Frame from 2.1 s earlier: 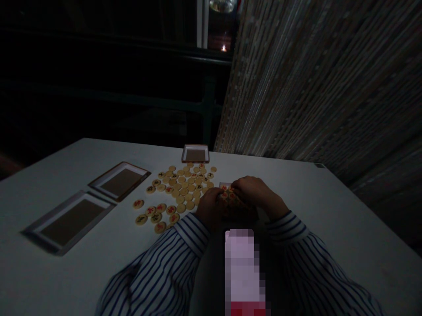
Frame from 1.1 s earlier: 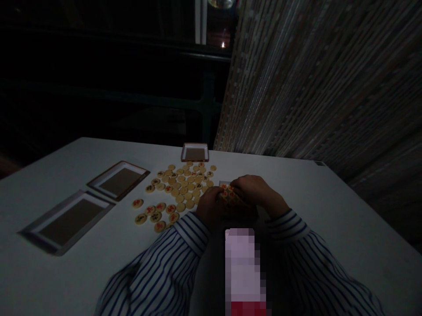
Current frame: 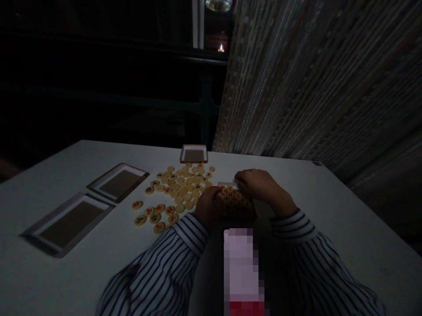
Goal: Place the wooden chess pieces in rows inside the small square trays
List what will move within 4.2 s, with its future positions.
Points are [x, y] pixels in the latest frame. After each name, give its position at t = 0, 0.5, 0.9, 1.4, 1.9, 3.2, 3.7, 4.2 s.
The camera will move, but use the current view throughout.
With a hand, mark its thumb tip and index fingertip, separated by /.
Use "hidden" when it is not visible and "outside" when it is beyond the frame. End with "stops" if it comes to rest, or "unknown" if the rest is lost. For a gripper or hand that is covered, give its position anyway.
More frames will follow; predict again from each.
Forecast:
round wooden chess piece with red character: [200, 169] [200, 169] [200, 169] [200, 169] [200, 169] hidden hidden [195, 158]
left hand: [218, 197]/[222, 190] [218, 196]/[224, 189] [215, 190]/[217, 183] [193, 148]/[191, 145] [176, 155]/[177, 153] [176, 163]/[180, 159] [177, 162]/[180, 158] [177, 160]/[180, 156]
right hand: [240, 181]/[238, 180] [243, 182]/[238, 177] [254, 188]/[249, 182] [253, 190]/[248, 186] [227, 177]/[225, 174] [199, 165]/[202, 164] [199, 163]/[202, 161] [196, 159]/[199, 155]

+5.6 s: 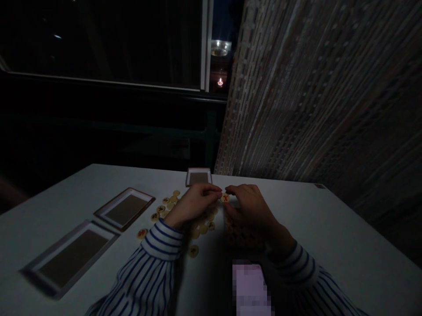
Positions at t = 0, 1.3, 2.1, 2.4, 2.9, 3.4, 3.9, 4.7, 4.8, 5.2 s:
round wooden chess piece with red character: [226, 198] [233, 199] [234, 200] [236, 199] [236, 196] stops
left hand: [221, 193]/[223, 192] [235, 198]/[233, 194] [232, 194]/[234, 196] [234, 194]/[233, 195] [234, 194]/[234, 188] [235, 195]/[237, 190] [238, 195]/[236, 193] [236, 193]/[235, 191] [236, 193]/[234, 191] [238, 195]/[236, 194]
right hand: [227, 202]/[225, 191] [235, 206]/[232, 196] [236, 207]/[233, 197] [238, 206]/[233, 195] [242, 201]/[236, 192] [242, 200]/[235, 193] [242, 203]/[236, 191] [243, 201]/[237, 190] [242, 200]/[237, 191] [240, 203]/[236, 192]

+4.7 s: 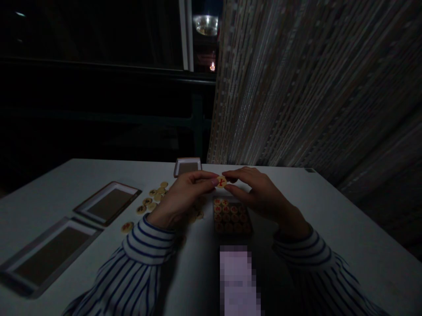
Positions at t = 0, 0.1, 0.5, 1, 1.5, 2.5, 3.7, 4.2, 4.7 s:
round wooden chess piece with red character: [221, 182] [221, 182] [223, 184] [225, 190] [230, 195] hidden hidden hidden hidden
left hand: [220, 180]/[220, 178] [219, 180]/[220, 178] [223, 182]/[222, 182] [225, 189]/[226, 191] [221, 196]/[223, 195] [217, 203]/[219, 204] [215, 204]/[217, 206] stops
right hand: [228, 188]/[221, 177] [227, 188]/[221, 178] [226, 191]/[222, 180] [227, 196]/[223, 187] [232, 200]/[230, 195] [237, 202]/[237, 200] stops

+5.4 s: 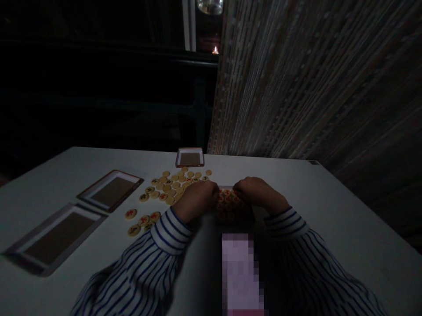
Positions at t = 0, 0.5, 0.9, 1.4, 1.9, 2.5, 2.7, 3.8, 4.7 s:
left hand: [216, 193]/[217, 196] [217, 193]/[218, 196] [217, 194]/[217, 196] [217, 191]/[218, 192] [216, 186]/[218, 182] [223, 227]/[222, 212] [226, 229]/[225, 214] [227, 232]/[225, 215] [184, 221]/[187, 212]
right hand: [239, 190]/[238, 192] [238, 191]/[238, 192] [239, 191]/[238, 192] [242, 188]/[239, 188] [249, 189]/[244, 187] [256, 222]/[247, 210] [257, 224]/[249, 213] [258, 224]/[250, 220] [258, 219]/[252, 214]

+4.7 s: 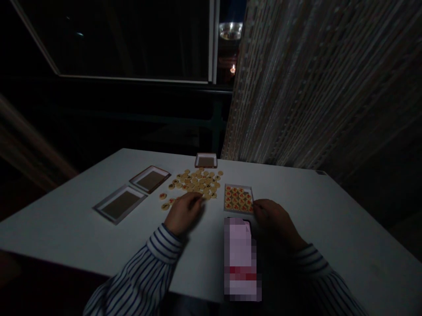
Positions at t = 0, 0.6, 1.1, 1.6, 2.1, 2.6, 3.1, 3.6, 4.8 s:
round wooden chess piece with red character: [187, 202] [187, 202] [187, 202] [187, 202] [187, 200] [193, 189] [208, 188] [224, 188] [236, 193]
left hand: [201, 200]/[203, 196] [174, 191]/[176, 186] [174, 192]/[178, 188] [173, 192]/[178, 187] [172, 193]/[177, 186] [171, 193]/[176, 185] [176, 191]/[180, 185] [199, 185]/[202, 180] [235, 189]/[237, 191]
right hand: [256, 207]/[252, 205] [227, 200]/[227, 203] [192, 201]/[196, 201] [184, 201]/[189, 199] [184, 200]/[190, 199] [189, 191]/[193, 190] [206, 190]/[208, 186] [223, 191]/[223, 185] [242, 199]/[241, 194]

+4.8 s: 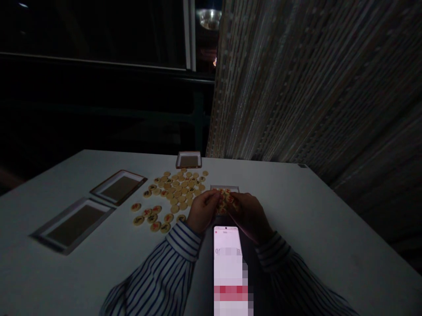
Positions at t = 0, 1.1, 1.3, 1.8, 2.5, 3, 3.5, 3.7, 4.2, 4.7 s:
left hand: [221, 194]/[223, 194] [223, 198]/[222, 194] [224, 199]/[223, 195] [224, 199]/[221, 195] [225, 200]/[220, 200] [225, 200]/[220, 201] [223, 199]/[221, 199] [225, 200]/[222, 199] [229, 203]/[226, 200] [225, 201]/[225, 198]

